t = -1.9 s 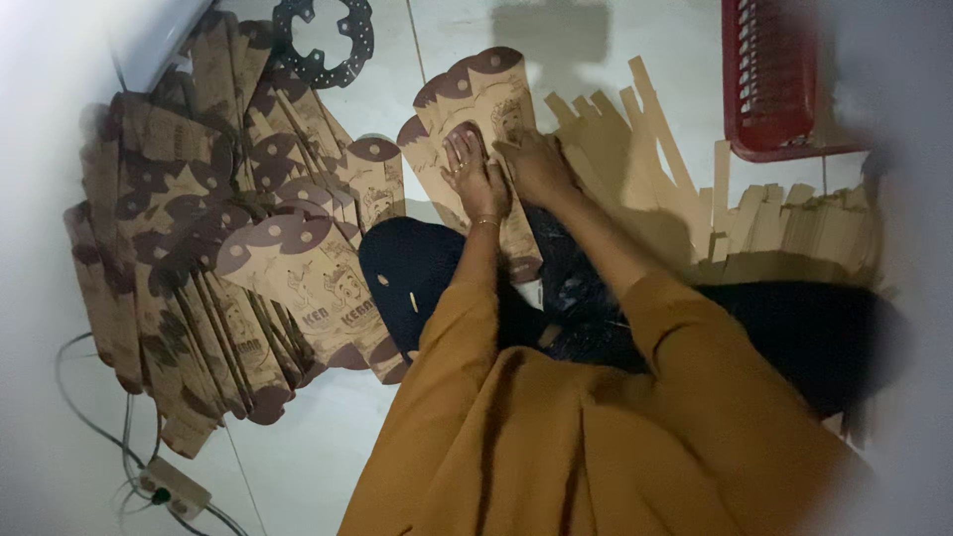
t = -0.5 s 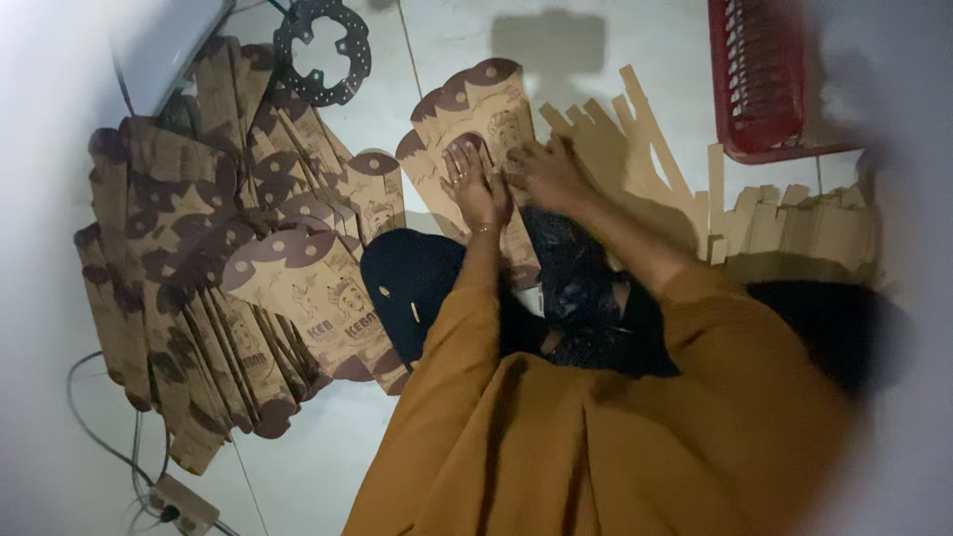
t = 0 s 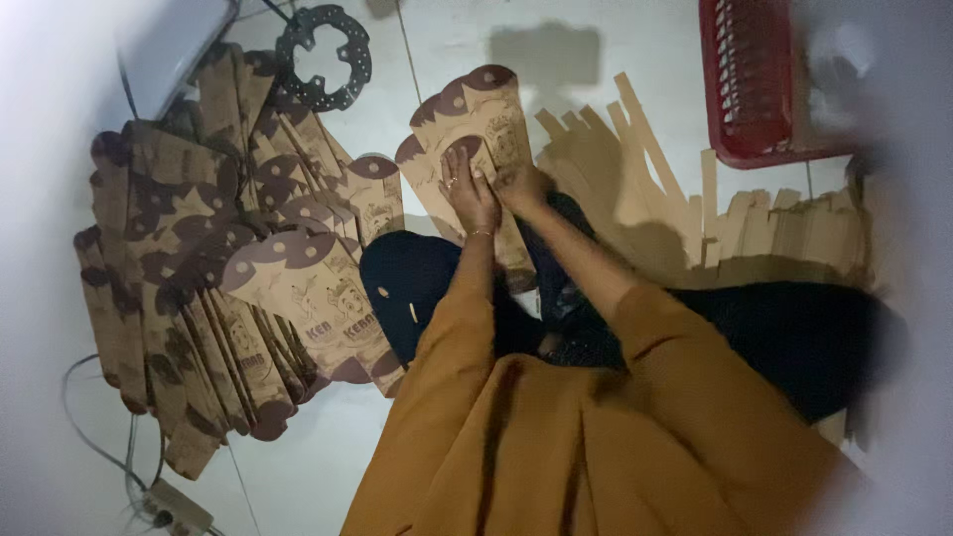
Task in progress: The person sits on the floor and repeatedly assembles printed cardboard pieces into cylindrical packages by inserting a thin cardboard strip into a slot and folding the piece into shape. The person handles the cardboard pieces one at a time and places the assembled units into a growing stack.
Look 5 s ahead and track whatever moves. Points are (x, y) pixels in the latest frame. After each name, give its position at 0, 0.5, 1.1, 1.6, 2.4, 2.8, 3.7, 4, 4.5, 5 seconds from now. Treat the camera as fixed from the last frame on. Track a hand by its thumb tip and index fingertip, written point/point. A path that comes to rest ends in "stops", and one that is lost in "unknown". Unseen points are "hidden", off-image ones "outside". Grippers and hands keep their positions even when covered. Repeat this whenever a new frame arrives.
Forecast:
printed kebab cardboard sleeve: (502, 167) (502, 167) (502, 167) (502, 167) (502, 167) (493, 157) (589, 297) (560, 294) (562, 256) (600, 298)
thin cardboard strip: hidden hidden hidden hidden hidden (630, 192) (577, 270) (573, 309) (636, 292) (566, 151)
tiny cardboard sliver: hidden (495, 212) (548, 255) (292, 246) hidden hidden hidden hidden hidden hidden
left hand: (479, 162)/(464, 139) (489, 215)/(480, 207) (524, 271)/(519, 261) (382, 243)/(357, 259) (438, 209)/(392, 176) (494, 144)/(482, 121) (538, 288)/(549, 222) (540, 290)/(537, 222) (542, 284)/(494, 177) (559, 231)/(555, 215)
right hand: (497, 176)/(500, 175) (503, 214)/(504, 205) (568, 264)/(577, 249) (693, 244)/(685, 215) (608, 179)/(610, 176) (622, 197)/(623, 190) (614, 207)/(599, 216) (620, 211)/(608, 210) (624, 253)/(631, 226) (608, 218)/(600, 235)

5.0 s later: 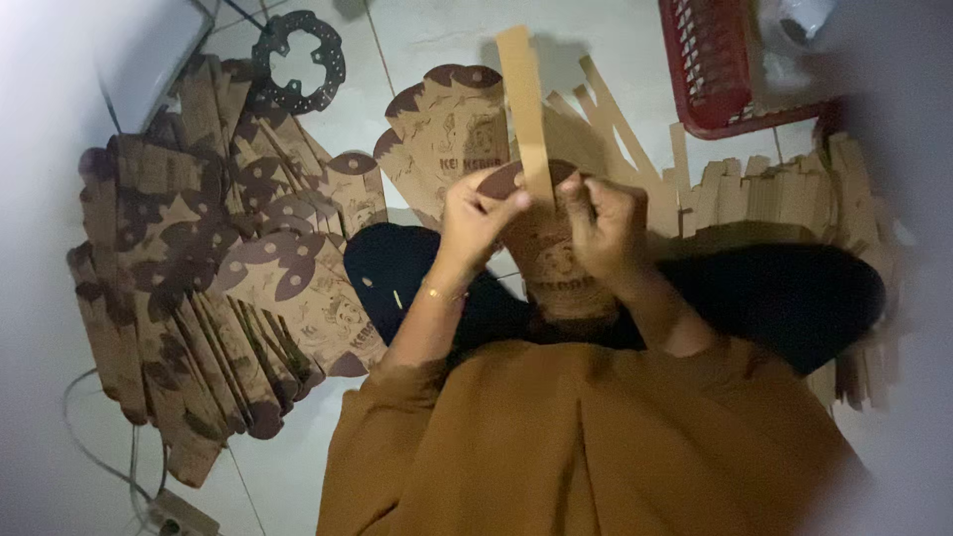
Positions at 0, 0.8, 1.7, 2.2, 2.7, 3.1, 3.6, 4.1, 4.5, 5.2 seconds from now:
printed kebab cardboard sleeve: (554, 246) (513, 201) (295, 296) stops
printed kebab cardboard sleeve: (474, 137) (474, 137) (471, 150) (509, 159) (552, 244) (534, 239) (525, 202) (556, 242) (559, 251) (298, 237)
thin cardboard strip: (526, 119) (497, 176) hidden hidden hidden hidden hidden hidden hidden hidden
thin cardboard strip: hidden hidden (574, 138) (555, 187) (561, 257) (547, 248) (595, 247) (542, 111) (524, 161) hidden
left hand: (528, 200)/(526, 188) (493, 194)/(487, 222) (475, 148)/(437, 115) (497, 197)/(468, 161) (530, 257)/(517, 186) (519, 257)/(505, 196) (509, 258)/(473, 156) (532, 193)/(533, 182) (523, 185)/(519, 188) (251, 228)/(231, 221)
right hand: (566, 177)/(563, 197) (551, 231)/(551, 231) (580, 155)/(582, 155) (563, 179)/(560, 186) (590, 175)/(575, 188) (589, 177)/(577, 175) (572, 220)/(582, 208) (572, 178)/(574, 199) (570, 192)/(573, 213) (526, 225)/(529, 241)

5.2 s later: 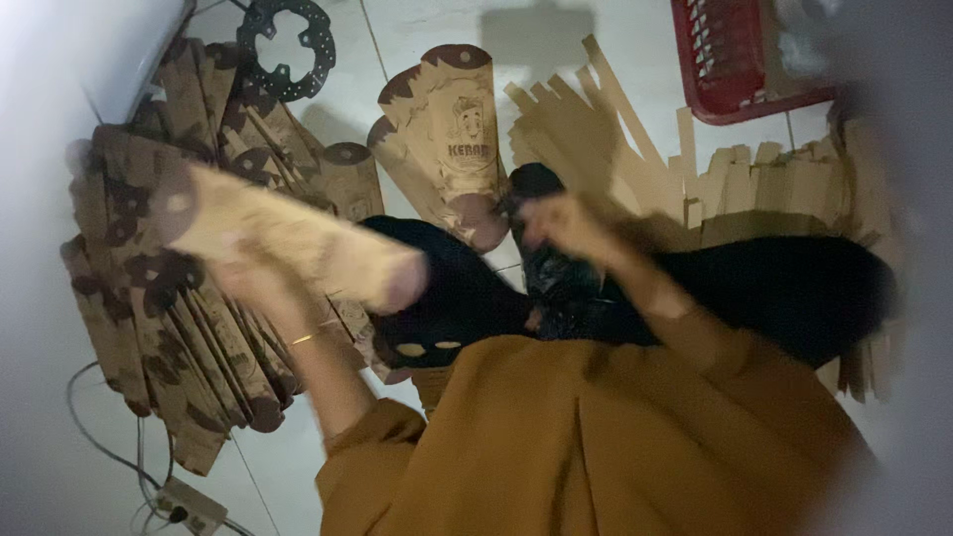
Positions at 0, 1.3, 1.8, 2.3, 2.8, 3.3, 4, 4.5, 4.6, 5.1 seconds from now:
printed kebab cardboard sleeve: (290, 238) (314, 289) (314, 289) (314, 289) (314, 289) (314, 289) (314, 289) (314, 289) (314, 289) hidden
printed kebab cardboard sleeve: (465, 143) (505, 147) (569, 257) (554, 228) (550, 211) (563, 246) (566, 246) (570, 225) (550, 221) (288, 300)
thin cardboard strip: hidden (547, 180) (566, 266) (542, 285) (601, 194) (559, 123) (558, 146) (564, 202) (542, 193) hidden
left hand: (244, 228)/(224, 219) (493, 186)/(459, 142) (523, 260)/(528, 187) (480, 286)/(539, 212) (534, 284)/(509, 164) (555, 197)/(552, 184) (561, 205)/(524, 152) (561, 213)/(541, 175) (539, 200)/(516, 189) (254, 255)/(208, 255)
right hand: (528, 216)/(531, 231) (573, 180)/(571, 187) (587, 156)/(582, 173) (635, 130)/(621, 129) (606, 192)/(626, 162) (583, 172)/(592, 197) (587, 179)/(595, 200) (604, 173)/(605, 196) (587, 179)/(590, 207) (567, 154)/(578, 161)

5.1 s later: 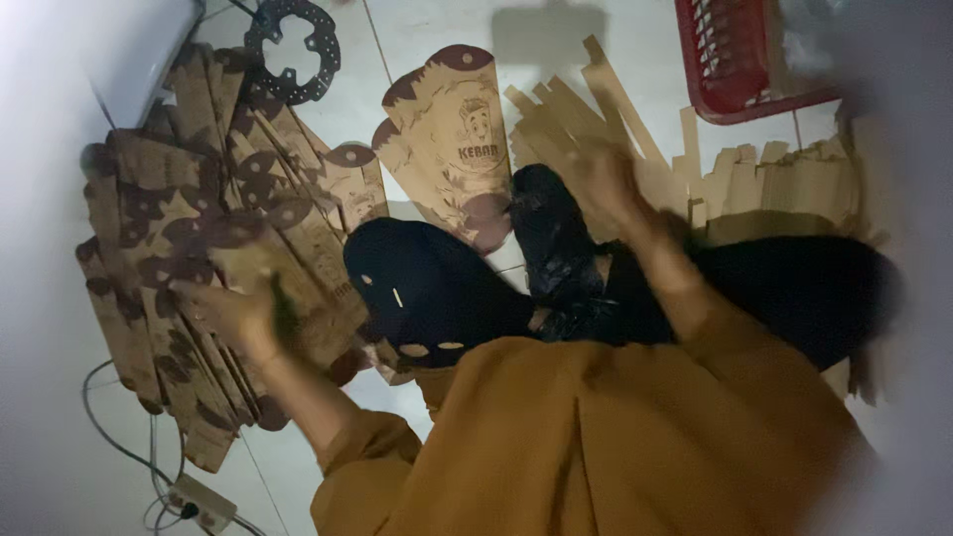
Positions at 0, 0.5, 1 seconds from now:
printed kebab cardboard sleeve: (290, 298) (317, 303) (317, 303)
left hand: (257, 253)/(212, 253) (483, 137)/(430, 103) (457, 137)/(441, 115)
right hand: (571, 154)/(582, 160) (593, 141)/(587, 130) (616, 137)/(617, 137)

